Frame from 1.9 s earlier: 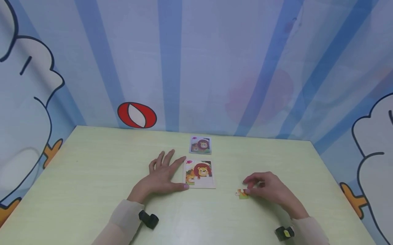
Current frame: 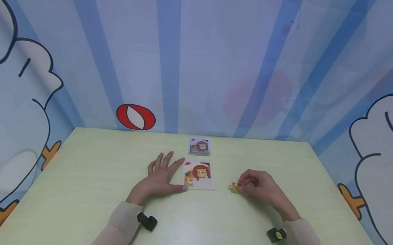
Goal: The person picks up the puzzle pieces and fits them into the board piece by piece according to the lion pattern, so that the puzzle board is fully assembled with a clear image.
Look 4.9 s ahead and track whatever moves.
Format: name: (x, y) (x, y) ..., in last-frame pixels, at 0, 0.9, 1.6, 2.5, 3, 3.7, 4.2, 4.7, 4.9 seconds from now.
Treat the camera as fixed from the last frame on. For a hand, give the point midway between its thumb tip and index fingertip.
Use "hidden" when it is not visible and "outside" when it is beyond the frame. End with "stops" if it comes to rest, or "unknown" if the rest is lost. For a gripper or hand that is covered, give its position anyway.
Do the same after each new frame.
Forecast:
orange and green puzzle piece: (235, 187) (225, 183) (218, 183) (208, 181) (203, 182) (198, 182) stops
right hand: (235, 180) (224, 178) (218, 177) (209, 175) (203, 176) (199, 175) stops

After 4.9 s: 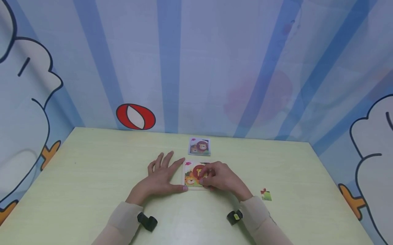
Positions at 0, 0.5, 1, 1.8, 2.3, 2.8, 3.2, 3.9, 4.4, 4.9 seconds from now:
right hand: (200, 176) (199, 176) (200, 176) (200, 176) (201, 173) (215, 171) (225, 173) (241, 175) (249, 177) (254, 181)

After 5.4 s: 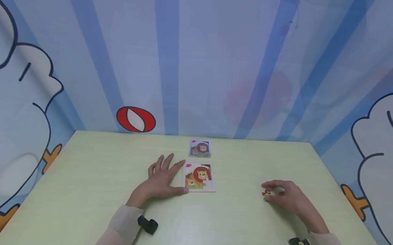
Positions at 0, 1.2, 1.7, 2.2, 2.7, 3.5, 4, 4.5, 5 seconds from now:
red and green corner puzzle piece: (268, 195) (268, 194) (262, 190) (251, 187) (245, 187) (233, 182) (226, 180) (219, 182) (212, 183)
right hand: (257, 186) (260, 186) (254, 181) (247, 178) (239, 177) (228, 173) (222, 171) (215, 173) (210, 173)

